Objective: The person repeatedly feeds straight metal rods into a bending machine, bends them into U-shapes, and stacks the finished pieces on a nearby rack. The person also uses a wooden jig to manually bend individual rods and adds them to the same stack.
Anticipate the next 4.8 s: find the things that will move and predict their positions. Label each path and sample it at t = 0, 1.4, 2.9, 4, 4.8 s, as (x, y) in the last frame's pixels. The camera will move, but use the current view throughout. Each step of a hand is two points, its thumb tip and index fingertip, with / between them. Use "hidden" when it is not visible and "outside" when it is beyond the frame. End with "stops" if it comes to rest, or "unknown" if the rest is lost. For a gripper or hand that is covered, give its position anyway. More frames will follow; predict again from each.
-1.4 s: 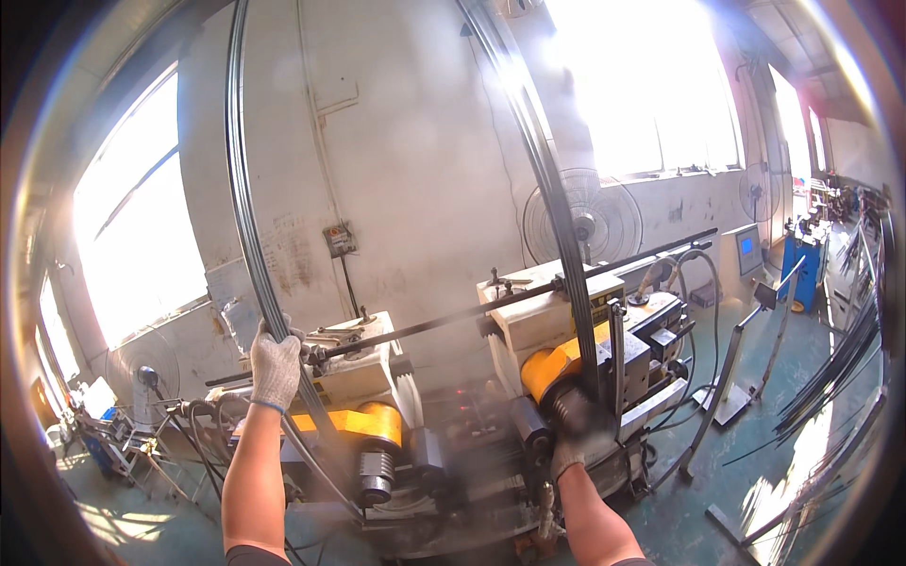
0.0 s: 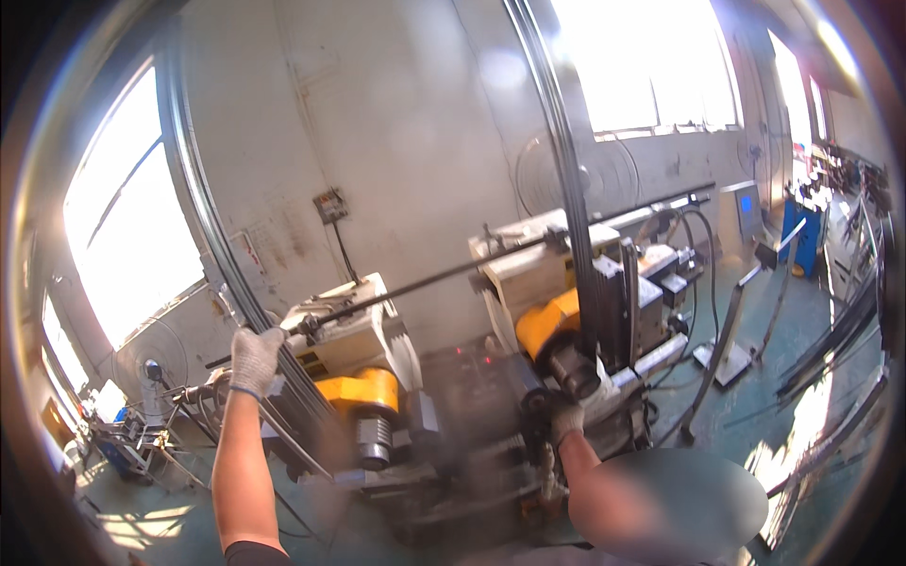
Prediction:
bundle of U-shaped metal rods: (460, 484) (684, 522) hidden hidden hidden
left hand: (281, 332)/(278, 325) (300, 533)/(313, 526) outside unknown
right hand: (542, 404)/(543, 398) (730, 445)/(723, 452) unknown

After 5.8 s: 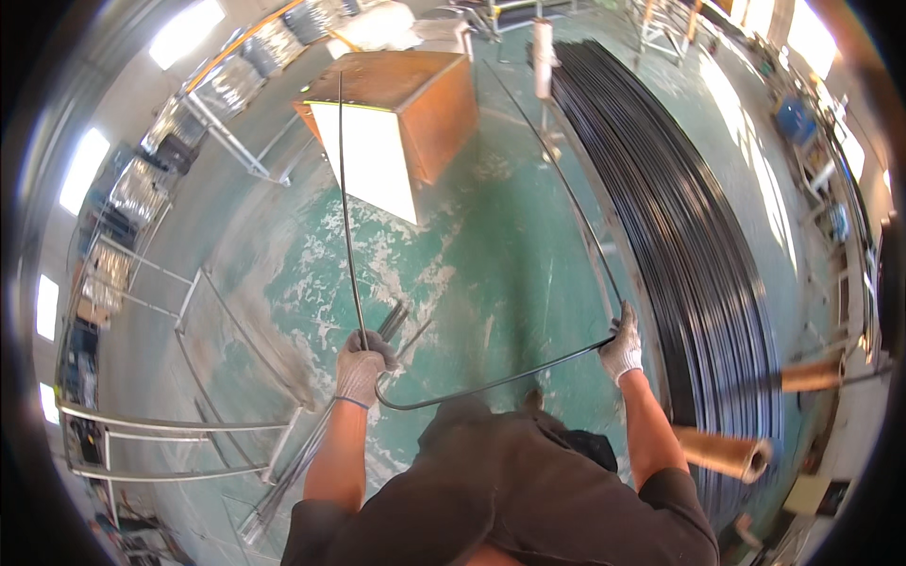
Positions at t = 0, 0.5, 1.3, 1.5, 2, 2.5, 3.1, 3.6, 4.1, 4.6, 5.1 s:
single U-shaped metal rod: (507, 381) (495, 242) (475, 125) (458, 111) (437, 94) stops
left hand: (379, 363)/(377, 342) (384, 249)/(381, 239) (404, 150)/(392, 150) (398, 139)/(388, 141) (390, 118)/(381, 121) (412, 107)/(408, 108) (425, 112)/(419, 113) (425, 108)/(421, 110) stops
right hand: (603, 338)/(621, 303) (575, 162)/(574, 173) (514, 78)/(517, 87) (490, 67)/(494, 75) (459, 57)/(463, 62) (459, 67)/(456, 66) (463, 66)/(462, 64) stops

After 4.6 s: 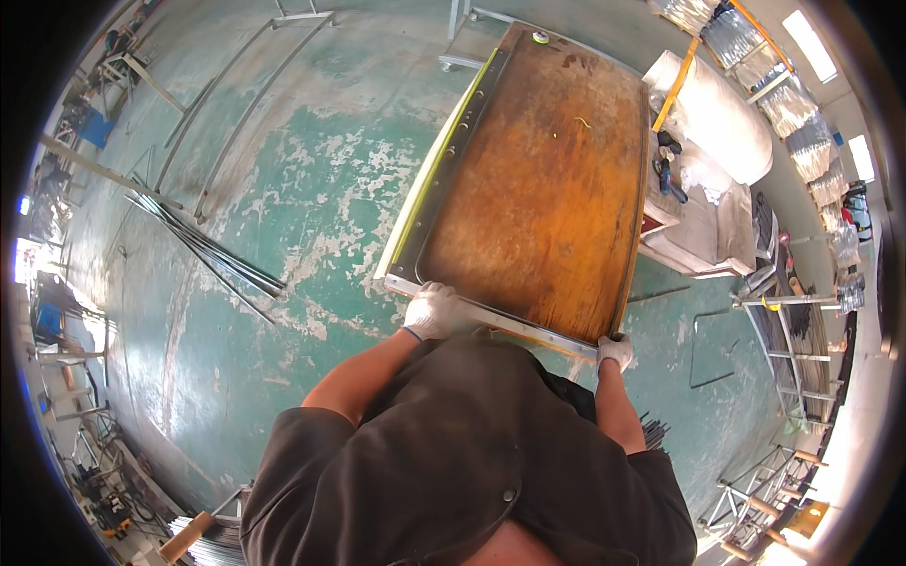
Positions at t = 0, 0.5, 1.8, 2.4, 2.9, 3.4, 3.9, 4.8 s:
single U-shaped metal rod: (512, 317) (514, 315) (584, 346) (539, 328) (523, 314) (531, 315) (519, 309) (506, 315)
left hand: (448, 317)/(453, 307) (450, 316)/(455, 305) (475, 298)/(480, 293) (471, 234)/(474, 224) (444, 231)/(444, 214) (455, 305)/(461, 300) (448, 300)/(452, 291) (442, 305)/(445, 295)
right hand: (604, 340)/(613, 336) (606, 340)/(614, 336) (760, 373)/(754, 326) (502, 330)/(498, 313) (518, 315)/(516, 304) (611, 338)/(618, 339) (590, 337)/(595, 331) (551, 346)/(557, 333)

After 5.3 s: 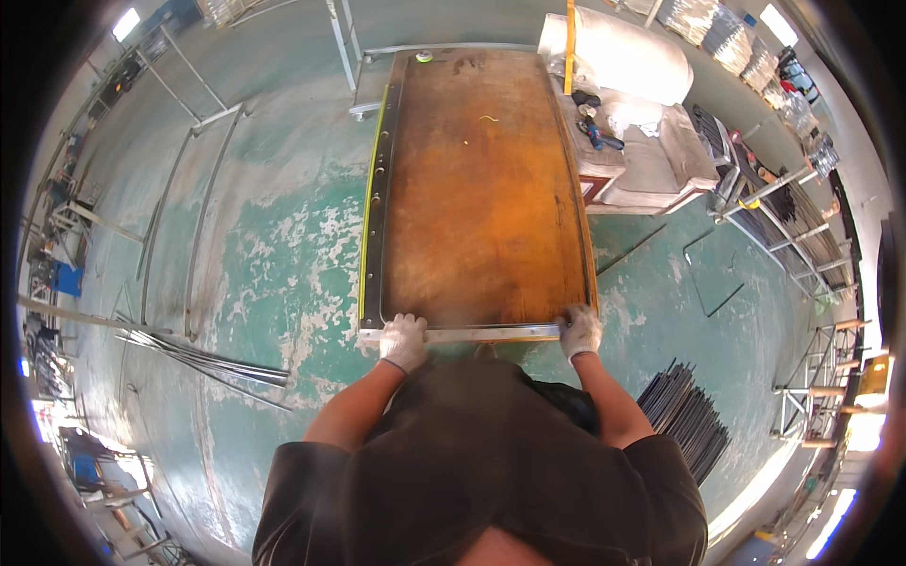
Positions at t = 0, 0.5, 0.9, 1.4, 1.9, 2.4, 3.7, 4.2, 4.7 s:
single U-shaped metal rod: (484, 325) (493, 326) (500, 326) (443, 359) (252, 464) (143, 487) (99, 486) (88, 485) hidden
left hand: (422, 339)/(420, 331) (424, 346)/(419, 334) (430, 335)/(429, 326) (363, 393)/(365, 386) (226, 513)/(221, 509) (142, 536)/(134, 530) (134, 510)/(132, 508) (124, 500)/(123, 499) (121, 500)/(121, 499)
right hand: (561, 322)/(567, 310) (586, 308)/(592, 302) (613, 265)/(602, 271) (543, 254)/(535, 257) (277, 355)/(276, 353) (147, 410)/(164, 410) (96, 475)/(98, 469) (85, 473)/(86, 468) (78, 468)/(80, 464)

